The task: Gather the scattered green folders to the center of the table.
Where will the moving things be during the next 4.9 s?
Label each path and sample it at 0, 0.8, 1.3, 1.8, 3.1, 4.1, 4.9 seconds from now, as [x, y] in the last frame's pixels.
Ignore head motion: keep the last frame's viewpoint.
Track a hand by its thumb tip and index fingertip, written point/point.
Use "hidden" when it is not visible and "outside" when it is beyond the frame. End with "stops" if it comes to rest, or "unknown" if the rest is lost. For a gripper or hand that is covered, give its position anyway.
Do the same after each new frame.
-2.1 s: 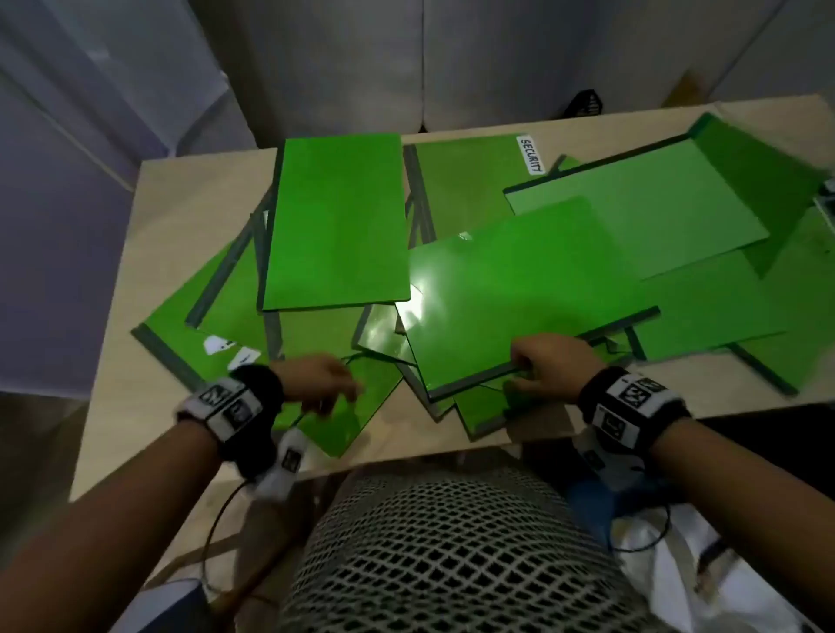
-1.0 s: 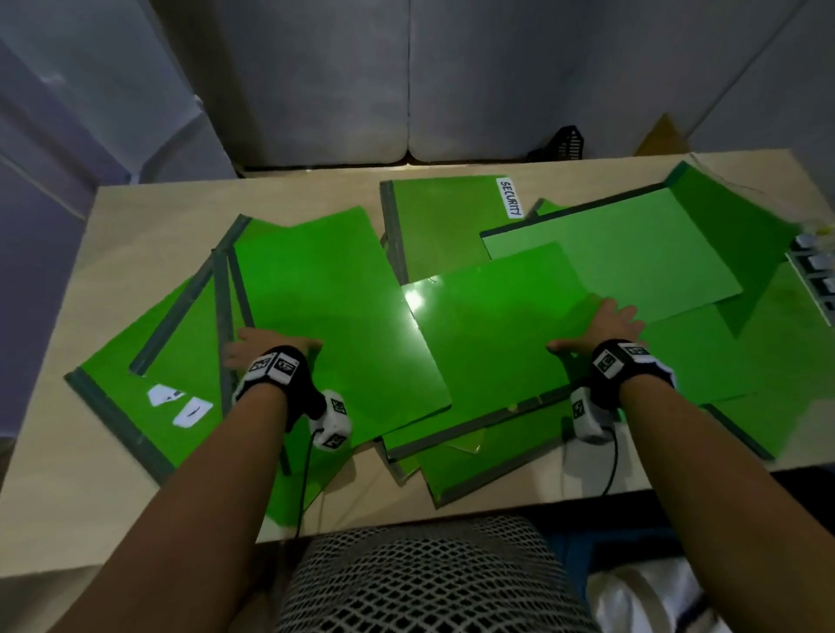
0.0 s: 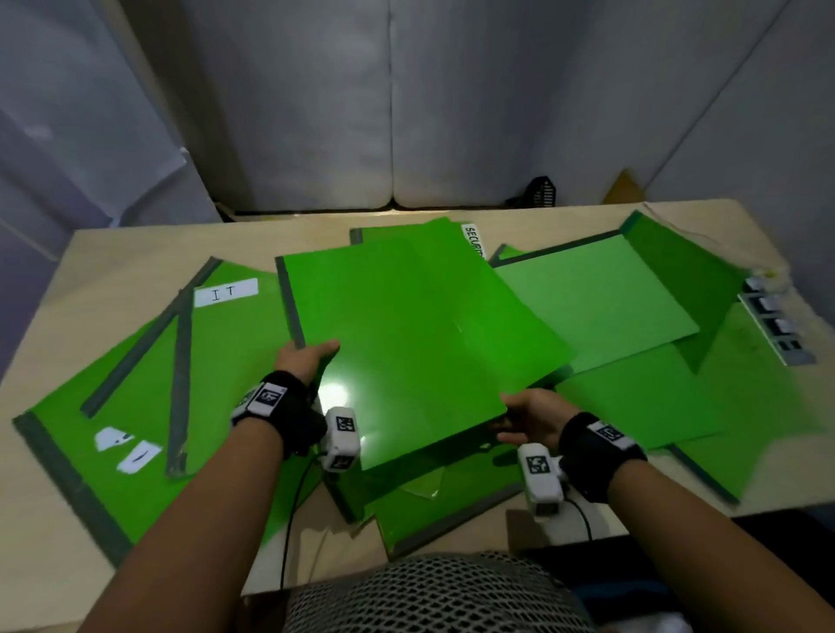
bright green folder with dark spine: [417, 342] [409, 353] [390, 347] [382, 356] [466, 342] [436, 350] [449, 366]
pale green folder: [598, 303] [598, 303] [574, 304] [572, 306] hidden hidden hidden
green folder labeled SECURITY: [450, 235] [450, 235] [450, 235] [450, 235] [450, 235] [331, 327] [330, 375]
left hand: [337, 341]/[310, 352] [355, 355]/[328, 359] [331, 352]/[308, 348] [324, 357]/[299, 351] [418, 337]/[379, 326] [317, 374]/[314, 379] [319, 370]/[302, 370]
right hand: [499, 401]/[500, 408] [507, 369]/[505, 339] [542, 342]/[604, 341] [563, 350]/[602, 351] [502, 332]/[535, 314] [488, 339]/[511, 312] [516, 323]/[522, 321]

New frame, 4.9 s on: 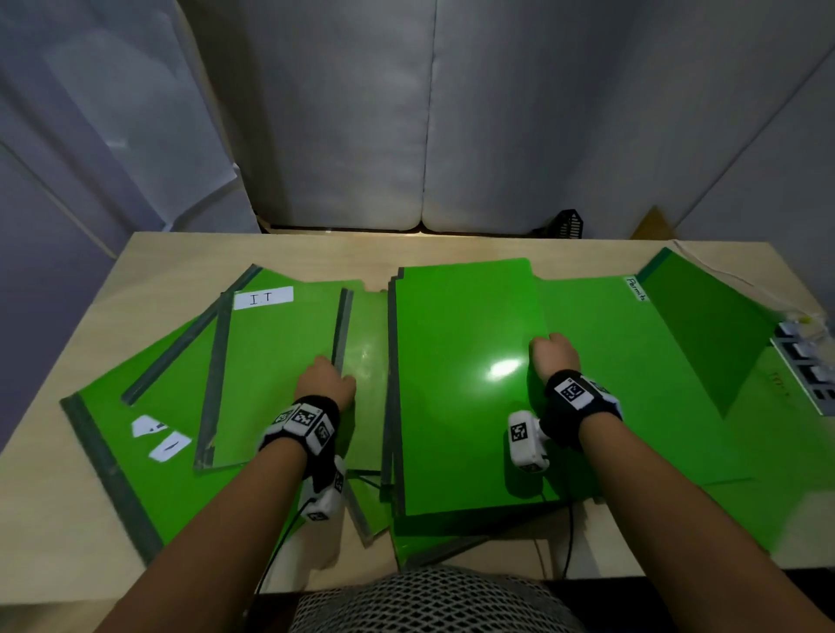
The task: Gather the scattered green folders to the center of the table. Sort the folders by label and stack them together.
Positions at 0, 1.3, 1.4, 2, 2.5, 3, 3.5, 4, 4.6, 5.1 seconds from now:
bright green folder with dark spine: [472, 385] [509, 380] [512, 381] [501, 376] [518, 392] hidden hidden hidden hidden hidden
green folder labeled SECURITY: [365, 378] [389, 394] [398, 393] [372, 315] [429, 254] [504, 400] [568, 395] [596, 391] [580, 381] [630, 357]
dark green folder with teal spine: [711, 320] [711, 320] [711, 320] [711, 320] [711, 320] [711, 320] [711, 320] [711, 320] [711, 320] [707, 278]
shiny plain green folder: hidden hidden hidden hidden hidden [420, 344] [420, 344] [449, 345] [436, 339] [442, 434]
left hand: [346, 378]/[329, 377] [333, 380]/[309, 382] [342, 374]/[317, 374] [310, 274]/[293, 256] [380, 226]/[372, 217] [451, 384]/[428, 379] [537, 404]/[506, 408] [514, 383]/[479, 353] [474, 365]/[463, 355] [391, 368]/[373, 349]
right hand: [541, 348]/[546, 347] [567, 335]/[567, 360] [568, 336]/[567, 358] [572, 369]/[568, 373] [551, 367]/[577, 366] [599, 357]/[609, 376] [613, 356]/[652, 362] [646, 350]/[679, 379] [633, 350]/[647, 365] [697, 350]/[710, 370]

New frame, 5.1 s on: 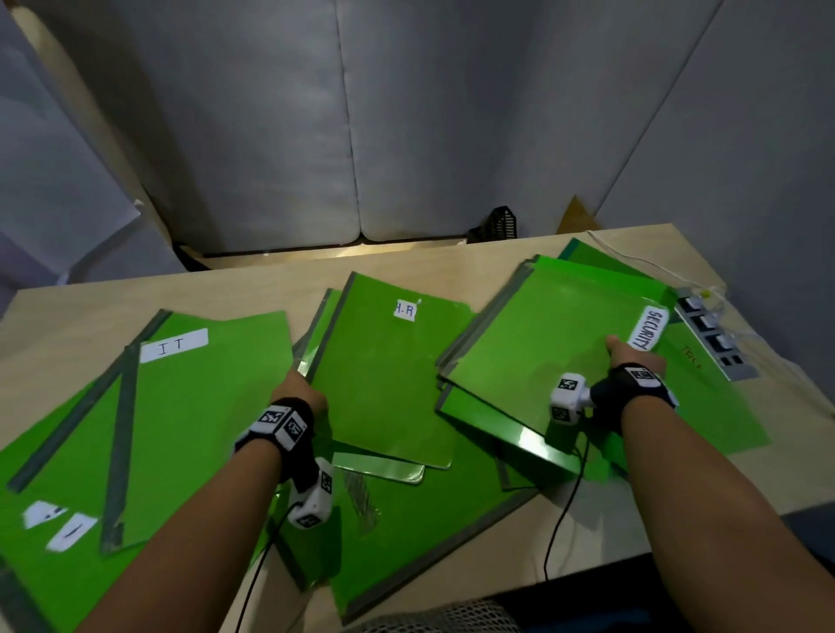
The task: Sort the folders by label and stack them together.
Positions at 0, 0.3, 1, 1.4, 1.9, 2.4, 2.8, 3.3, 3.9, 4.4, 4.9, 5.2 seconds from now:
green folder labeled SECURITY: [555, 352] [561, 348] [563, 345] [546, 328] [454, 392] [477, 399] [459, 399] [506, 407] [519, 378] [521, 367] stops
dark green folder with teal spine: [613, 268] [622, 269] [630, 266] [615, 238] [468, 274] [480, 277] [472, 275] [470, 278] [469, 281] [462, 277] stops
green folder with small H.R label: [389, 368] [396, 369] [396, 363] [367, 377] [284, 323] [323, 376] [314, 301] [370, 252] [423, 402] [441, 395] stops
green folder labeled IT: [202, 420] [202, 420] [202, 420] [202, 420] [202, 420] [202, 420] [202, 420] [202, 420] [202, 420] [201, 424] [240, 408] [245, 390]
left hand: [318, 401]/[299, 384] [326, 402]/[310, 401] [330, 403]/[311, 400] [296, 403]/[279, 384] [210, 354]/[196, 340] [281, 418]/[242, 405] [256, 298]/[242, 277] [301, 306]/[299, 301] [359, 441]/[330, 394] [248, 411]/[173, 414] [194, 440]/[158, 457] [188, 409]/[155, 400]
right hand: [608, 340]/[623, 356] [595, 385]/[602, 351] [581, 371]/[607, 352] [596, 317]/[624, 328] [496, 381]/[518, 381] [524, 386]/[543, 389] [505, 391]/[525, 395] [504, 383]/[519, 386] [481, 376]/[542, 382] [478, 394]/[524, 375] stops

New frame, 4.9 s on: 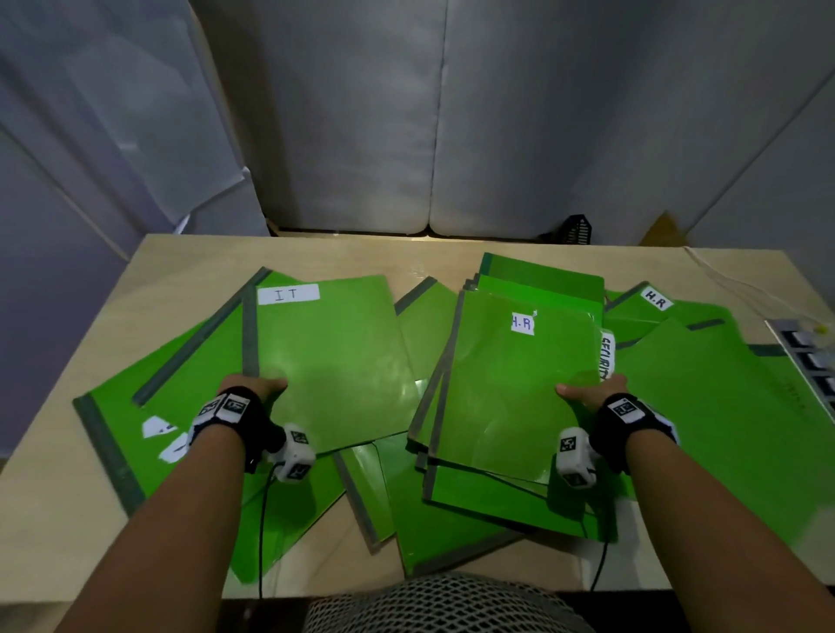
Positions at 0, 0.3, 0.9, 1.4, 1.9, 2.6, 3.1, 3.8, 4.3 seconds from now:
dark green folder with teal spine: [543, 275] [544, 277] [506, 265] [489, 269] [495, 272] [497, 274] [475, 193] [447, 251] [445, 259]
green folder with small H.R label: [515, 389] [517, 388] [481, 368] [462, 373] [460, 382] hidden hidden hidden hidden
green folder labeled IT: [333, 365] [340, 349] [294, 374] [271, 361] [324, 207] [462, 389] [466, 363] [454, 389] [456, 392]
plain olive green folder: [718, 418] [718, 418] [718, 418] [718, 418] [718, 418] [718, 418] [718, 418] [702, 408] [723, 413]
left hand: [287, 387]/[253, 397] [287, 358]/[258, 345] [234, 368]/[207, 340] [218, 342]/[196, 323] [264, 198]/[257, 165] [416, 366]/[372, 360] [427, 366]/[413, 372] [413, 369]/[377, 362] [410, 375]/[366, 371]
right hand: [557, 394]/[605, 384] [560, 392]/[609, 385] [520, 369]/[552, 379] [491, 379]/[523, 391] [500, 387]/[529, 392] [487, 375]/[523, 388] [514, 330]/[566, 325] [603, 425]/[671, 406] [659, 373]/[659, 368]

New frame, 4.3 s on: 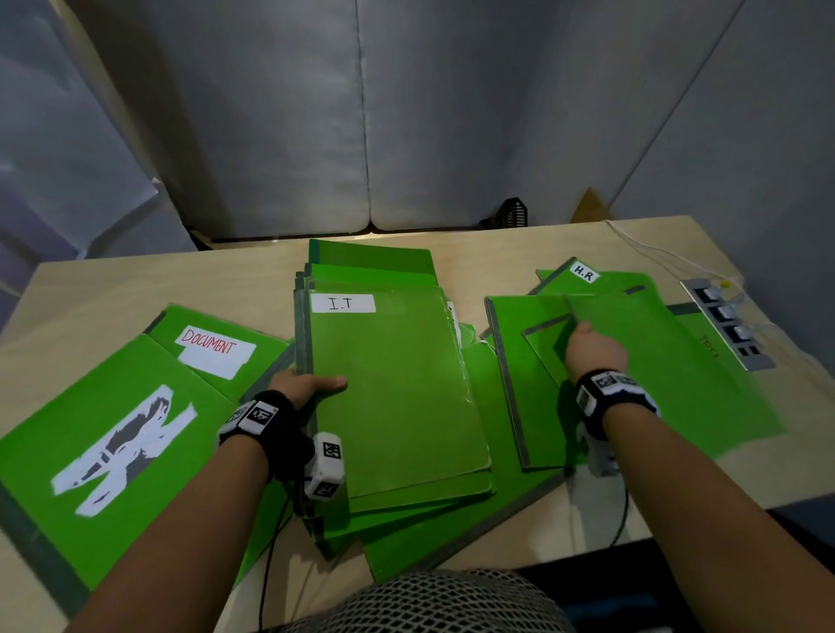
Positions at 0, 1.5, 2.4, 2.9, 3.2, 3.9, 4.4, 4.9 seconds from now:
dark green folder with teal spine: [372, 257] [369, 261] [369, 267] [366, 266] [367, 267] [360, 267] [330, 268] [366, 267]
green folder labeled IT: [394, 392] [363, 401] [342, 314] [340, 316] [339, 317] [339, 316] [334, 317] [341, 316]
plain olive green folder: [652, 372] [496, 378] [401, 413] [405, 412] [408, 409] [412, 417] [363, 449] [331, 422]
plain green folder with gray spine: [551, 342] [551, 342] [551, 342] [499, 343] [505, 334] [463, 217] [440, 311] [409, 428]
left hand: [348, 381]/[305, 382] [354, 388]/[320, 391] [363, 389]/[315, 397] [357, 395]/[302, 391] [359, 395]/[307, 390] [358, 392]/[308, 391] [328, 347]/[319, 385] [343, 360]/[325, 388]
right hand: [588, 344]/[589, 339] [406, 370]/[413, 368] [415, 373]/[468, 350] [520, 404]/[549, 382] [573, 336]/[590, 326] [539, 150]/[542, 70] [517, 195]/[510, 161] [484, 362]/[534, 353]

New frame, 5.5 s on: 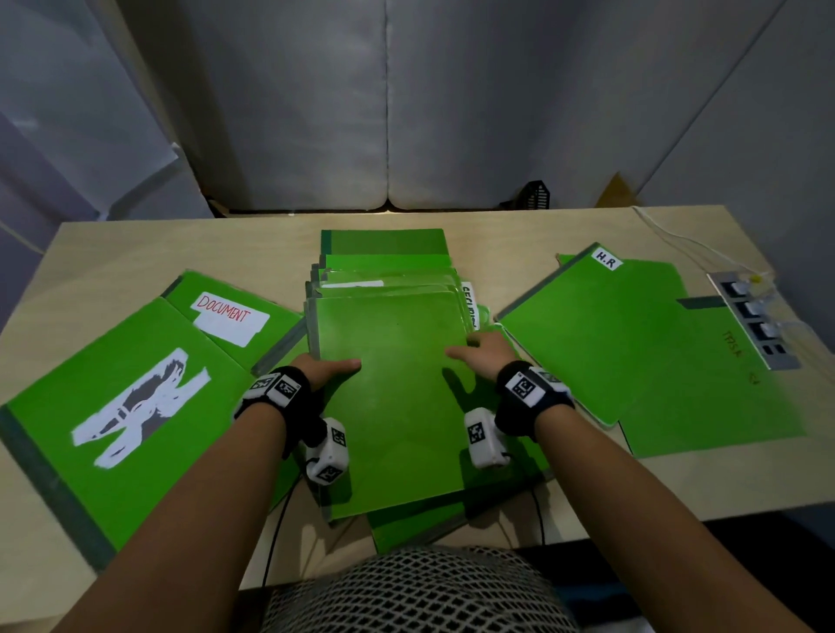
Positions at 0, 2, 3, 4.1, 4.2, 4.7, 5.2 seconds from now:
dark green folder with teal spine: [385, 243] [384, 241] [384, 243] [368, 232] [347, 232] [317, 239] [315, 242]
green folder with bold H.R label: [603, 333] [681, 291] [429, 399] [396, 417] [369, 420] [324, 436] [315, 432]
small green folder with gray spine: [672, 287] [672, 287] [672, 287] [492, 297] [471, 314] [451, 344] [435, 349]
left hand: [362, 363]/[319, 372] [370, 365]/[324, 375] [379, 370]/[329, 374] [347, 358]/[308, 358] [327, 351]/[283, 352] [305, 366]/[254, 366] [305, 374]/[255, 371]
right hand: [444, 351]/[470, 340] [638, 310]/[642, 327] [528, 352]/[541, 353] [569, 349]/[545, 338] [560, 370]/[535, 362] [512, 396]/[569, 373] [492, 402]/[546, 372]

